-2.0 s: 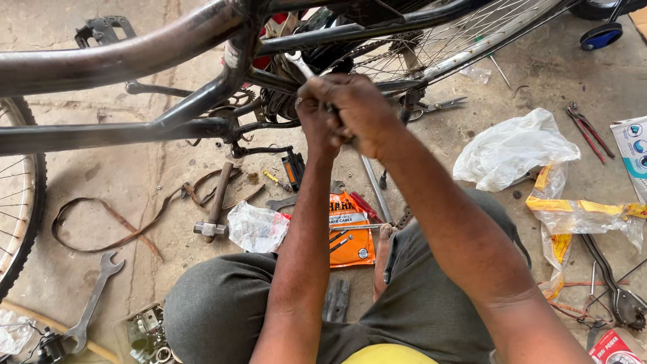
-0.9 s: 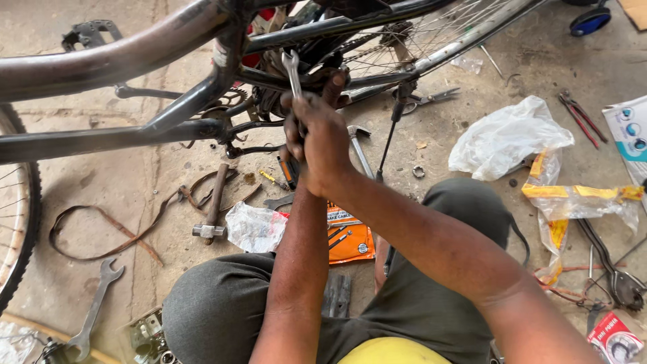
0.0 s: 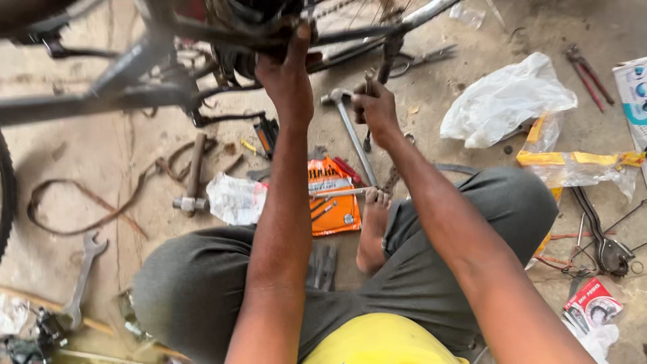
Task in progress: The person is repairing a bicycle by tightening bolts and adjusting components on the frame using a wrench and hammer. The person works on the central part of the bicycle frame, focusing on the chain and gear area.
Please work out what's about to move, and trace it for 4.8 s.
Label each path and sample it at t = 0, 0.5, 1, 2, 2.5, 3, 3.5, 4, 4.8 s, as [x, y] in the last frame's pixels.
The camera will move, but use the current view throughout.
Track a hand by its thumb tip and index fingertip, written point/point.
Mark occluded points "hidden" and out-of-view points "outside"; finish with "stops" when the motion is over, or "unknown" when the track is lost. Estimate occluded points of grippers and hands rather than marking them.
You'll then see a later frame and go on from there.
small silver open-ended wrench: [368, 85] [327, 143] [313, 109] outside outside outside outside outside [255, 2]
left hand: [301, 35]/[296, 26] [292, 61]/[286, 55] [244, 48]/[239, 51] [242, 3]/outside [246, 28]/outside [241, 23]/outside [241, 24]/outside stops
right hand: [352, 93]/[354, 93] [329, 145]/[325, 137] [301, 119]/[294, 118] outside outside outside outside outside outside

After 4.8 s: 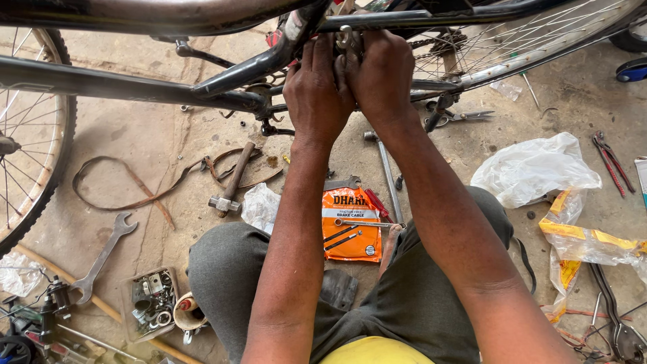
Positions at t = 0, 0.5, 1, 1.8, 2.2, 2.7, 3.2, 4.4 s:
small silver open-ended wrench: [349, 44] [349, 45] [347, 44] [354, 45] [353, 43] [349, 44] [341, 47] [404, 56]
left hand: [336, 56]/[324, 28] [339, 57]/[326, 29] [337, 56]/[325, 31] [341, 59]/[329, 26] [339, 62]/[333, 27] [337, 64]/[332, 27] [335, 63]/[326, 27] [345, 44]/[332, 31]
right hand: [347, 34]/[355, 29] [346, 40]/[349, 35] [347, 40]/[353, 44] [352, 46]/[352, 19] [347, 41]/[354, 50] [344, 39]/[350, 19] [341, 39]/[351, 41] [394, 37]/[395, 28]

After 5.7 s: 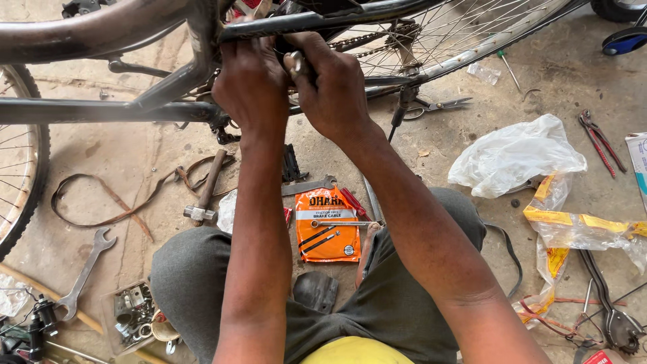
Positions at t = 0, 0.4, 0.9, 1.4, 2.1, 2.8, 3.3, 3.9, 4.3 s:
small silver open-ended wrench: [299, 65] [317, 58] [315, 64] [274, 40] [288, 39] [268, 47] [279, 44] [297, 59] hidden
left hand: [270, 37]/[247, 22] [266, 43]/[251, 27] [267, 44]/[259, 31] [238, 74]/[238, 71] [262, 68]/[256, 60] [254, 76]/[251, 70] [255, 79]/[251, 72] [251, 70]/[247, 80] [227, 64]/[205, 53]
right hand: [289, 58]/[285, 36] [299, 50]/[298, 33] [301, 50]/[301, 39] [268, 35]/[266, 17] [277, 38]/[285, 43] [268, 34]/[279, 42] [264, 36]/[268, 27] [276, 37]/[278, 25] [271, 36]/[271, 28]

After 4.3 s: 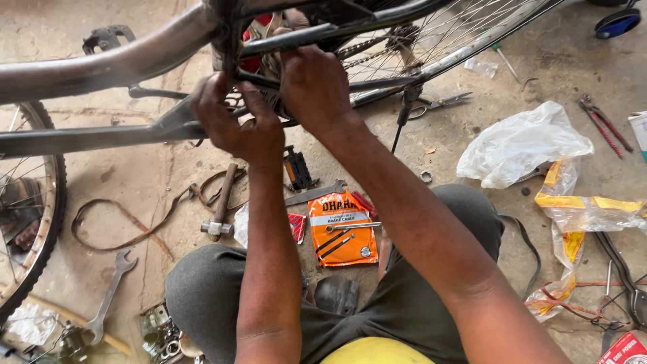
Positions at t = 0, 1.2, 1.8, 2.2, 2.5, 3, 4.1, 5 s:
left hand: [241, 81]/[222, 72] [241, 72]/[217, 50] [242, 74]/[216, 51] [241, 72]/[217, 52] [241, 73]/[216, 51] [259, 72]/[219, 53] [268, 54]/[248, 63] [271, 52]/[253, 59]
right hand: [278, 51]/[278, 44] [275, 47]/[272, 40] [276, 53]/[277, 46] [276, 53]/[281, 49] [271, 63]/[277, 57] [347, 191]/[340, 182] [322, 68]/[310, 81] [324, 81]/[321, 93]

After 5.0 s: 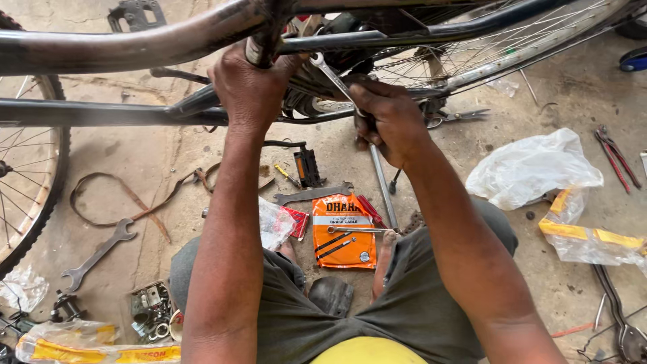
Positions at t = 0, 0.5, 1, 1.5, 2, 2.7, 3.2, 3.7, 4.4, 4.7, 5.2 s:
small silver open-ended wrench: [339, 84] [343, 81] [296, 92] [332, 82] [323, 76] [263, 80] [336, 82] [325, 83] [291, 99] [337, 77] [259, 88]
left hand: [301, 47]/[281, 52] [297, 48]/[279, 52] [280, 54]/[267, 54] [297, 46]/[280, 53] [299, 53]/[280, 57] [288, 60]/[258, 39] [301, 52]/[283, 61] [294, 59]/[272, 59] [294, 54]/[257, 29] [306, 58]/[268, 40] [290, 62]/[265, 45]
right hand: [353, 85]/[347, 96] [355, 80]/[348, 98] [294, 103]/[290, 104] [341, 87]/[330, 101] [322, 95]/[312, 94] [276, 64]/[259, 72] [339, 84]/[325, 94] [330, 102]/[320, 97] [288, 100]/[279, 103] [346, 78]/[334, 85] [265, 78]/[252, 85]

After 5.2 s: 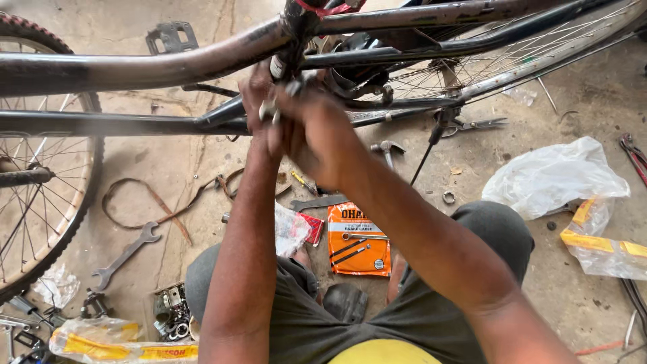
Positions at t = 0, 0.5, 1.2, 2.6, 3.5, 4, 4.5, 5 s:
small silver open-ended wrench: [281, 101] [345, 96] [348, 98] [350, 92] [352, 93] [297, 92] [350, 90] [271, 97]
left hand: [309, 76]/[286, 60] [321, 75]/[292, 63] [322, 63]/[293, 63] [322, 71]/[292, 63] [328, 73]/[294, 66] [301, 68]/[284, 58] [323, 69]/[292, 57] [317, 66]/[290, 57]
right hand: [287, 92]/[275, 99] [345, 102]/[329, 109] [358, 110]/[343, 105] [349, 93]/[335, 100] [361, 99]/[348, 105] [307, 81]/[295, 91] [358, 97]/[343, 100] [269, 101]/[245, 111]

